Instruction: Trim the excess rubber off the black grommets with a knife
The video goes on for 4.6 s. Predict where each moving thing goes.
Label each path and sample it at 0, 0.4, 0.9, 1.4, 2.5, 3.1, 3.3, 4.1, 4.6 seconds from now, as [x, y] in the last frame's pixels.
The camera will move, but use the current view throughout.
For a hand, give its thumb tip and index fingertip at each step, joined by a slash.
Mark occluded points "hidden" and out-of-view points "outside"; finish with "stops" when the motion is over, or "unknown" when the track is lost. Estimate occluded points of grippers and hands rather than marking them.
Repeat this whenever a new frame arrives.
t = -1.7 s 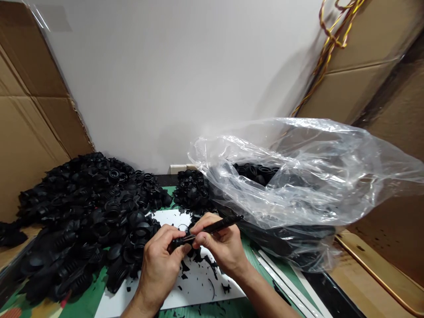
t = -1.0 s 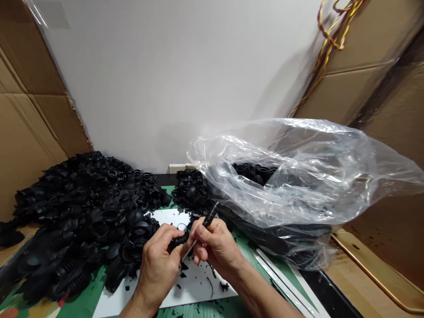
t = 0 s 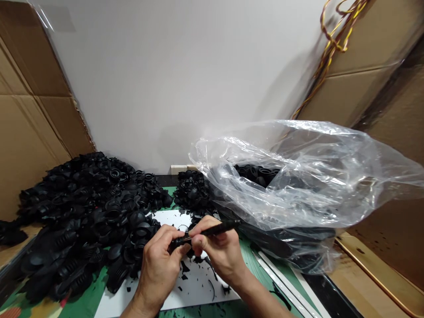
black-handled trimming knife: [212, 231] [225, 222] [217, 228] [214, 231] [227, 226] [213, 239] [210, 264] [220, 218] [200, 224]
black ribbed rubber grommet: [179, 243] [183, 242] [179, 242] [178, 242] [181, 241] [177, 245] [178, 248] [180, 236] [183, 229]
left hand: [188, 240]/[188, 239] [187, 242]/[189, 241] [184, 241]/[187, 240] [187, 240]/[187, 238] [184, 240]/[186, 241] [188, 241]/[187, 243] [191, 242]/[192, 247] [186, 236]/[182, 230] [182, 226]/[178, 225]
right hand: [193, 237]/[190, 241] [210, 216]/[207, 220] [200, 232]/[196, 235] [197, 237]/[193, 236] [206, 228]/[202, 229] [194, 246]/[189, 247] [194, 244]/[188, 245] [209, 215]/[205, 225] [189, 232]/[191, 241]

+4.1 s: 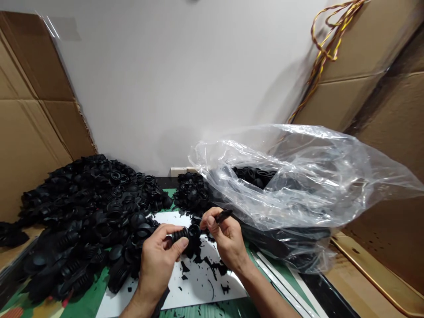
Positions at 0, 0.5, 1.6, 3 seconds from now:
black-handled trimming knife: [219, 218] [199, 225] [205, 222] [203, 222]
left hand: [186, 236]/[183, 231] [183, 226]/[178, 225] [186, 238]/[183, 226] [184, 227]/[183, 244]
right hand: [208, 216]/[204, 225] [189, 232]/[191, 241] [190, 230]/[196, 239] [186, 228]/[190, 236]

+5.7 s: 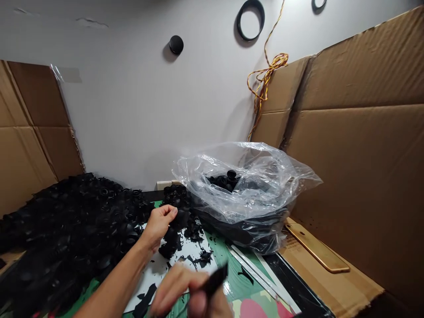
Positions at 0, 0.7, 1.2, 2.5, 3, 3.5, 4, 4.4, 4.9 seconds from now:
black-handled trimming knife: [212, 283] [199, 216] [194, 221] [185, 231] [208, 208] [193, 219] [186, 226] [203, 210] [210, 209]
black ribbed rubber grommet: hidden [168, 222] [171, 231] [171, 236] [186, 256] [170, 237] [172, 239] [173, 249] [161, 232]
left hand: [183, 207]/[176, 218] [169, 219]/[167, 226] [175, 229]/[172, 236] [179, 236]/[179, 233] [187, 251]/[181, 254] [173, 239]/[170, 231] [178, 242]/[178, 239] [176, 247]/[172, 252] [160, 226]/[160, 227]
right hand: [161, 310]/[148, 306] [182, 211]/[181, 218] [178, 220]/[178, 227] [181, 237]/[180, 242] [194, 217]/[195, 221] [186, 220]/[185, 225] [181, 230]/[184, 235] [197, 215]/[198, 221] [204, 209]/[208, 218]

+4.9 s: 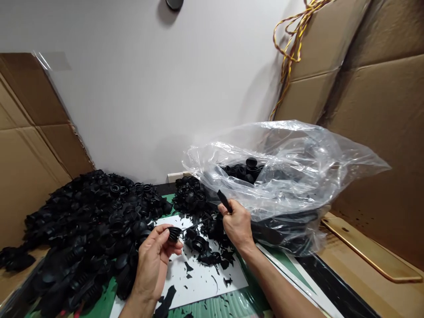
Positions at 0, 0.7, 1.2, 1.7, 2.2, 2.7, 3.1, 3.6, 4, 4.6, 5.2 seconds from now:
black-handled trimming knife: [227, 204] [194, 238] [229, 197] [211, 217] [197, 232] [202, 227] [201, 228] [215, 219] [202, 226] [218, 215] [215, 216]
black ribbed rubber grommet: [174, 234] [181, 238] [214, 276] [179, 238] [182, 236] [182, 238] [182, 240] [181, 243] [182, 246] [191, 259] [183, 245]
left hand: [171, 229]/[171, 227] [182, 230]/[186, 240] [210, 262]/[204, 262] [177, 230]/[180, 228] [186, 236]/[187, 228] [186, 241]/[181, 231] [183, 241]/[180, 236] [184, 246]/[182, 240] [186, 247]/[185, 243] [193, 255]/[191, 254] [189, 250]/[184, 241]
right hand: [220, 205]/[225, 214] [188, 234]/[186, 242] [216, 205]/[216, 210] [202, 215]/[199, 221] [186, 238]/[192, 245] [190, 237]/[196, 241] [187, 238]/[194, 242] [205, 219]/[203, 227] [189, 232]/[193, 230] [197, 220]/[201, 223] [203, 220]/[203, 225]

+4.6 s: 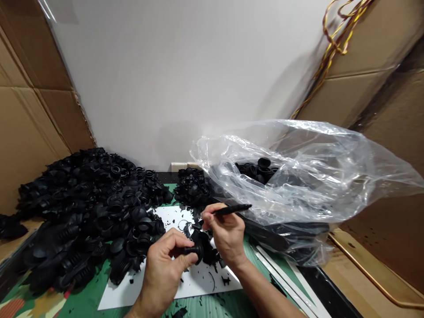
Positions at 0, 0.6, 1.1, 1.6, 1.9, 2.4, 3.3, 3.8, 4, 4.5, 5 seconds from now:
black-handled trimming knife: [225, 211] [224, 213] [198, 229] [198, 233] [198, 229] [196, 228] [219, 219] [208, 231] [207, 233] [206, 241] [218, 222]
black ribbed rubber grommet: [191, 253] [183, 237] [177, 232] [176, 241] [177, 246] [173, 243] [171, 247] stops
left hand: [192, 249]/[191, 248] [189, 243]/[184, 232] [172, 222]/[178, 226] [183, 248]/[175, 224] [183, 253]/[178, 232] [178, 247]/[170, 232] [177, 250]/[171, 244] [178, 250]/[173, 246] [178, 250]/[173, 246] [181, 254]/[173, 253] [178, 251]/[172, 248]
right hand: [202, 214]/[205, 217] [210, 215]/[208, 219] [186, 233]/[188, 246] [181, 234]/[187, 249] [182, 237]/[192, 247] [182, 236]/[191, 245] [203, 224]/[193, 222] [186, 238]/[183, 239] [184, 240]/[182, 243] [181, 246]/[177, 251] [196, 224]/[194, 227]

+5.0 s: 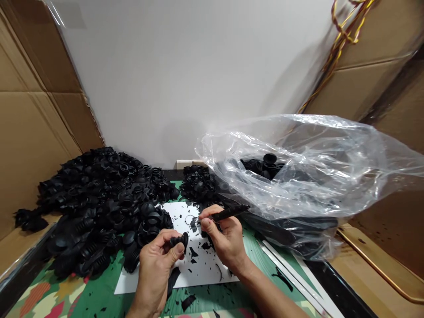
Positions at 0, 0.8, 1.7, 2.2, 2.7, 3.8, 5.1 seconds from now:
black-handled trimming knife: [224, 215] [199, 215] [202, 218] [202, 218] [201, 221] [200, 224] [203, 215]
black ribbed rubber grommet: [180, 240] [170, 236] [173, 236] [174, 237] [181, 236] [181, 236] [186, 230]
left hand: [187, 241]/[180, 239] [164, 229]/[178, 224] [170, 229]/[178, 226] [170, 230]/[181, 226] [189, 241]/[181, 224] [188, 243]/[180, 226] [189, 234]/[185, 222]
right hand: [203, 217]/[201, 220] [190, 226]/[192, 232] [191, 227]/[194, 233] [192, 226]/[196, 233] [188, 230]/[192, 237] [186, 241]/[191, 239] [194, 222]/[195, 233]

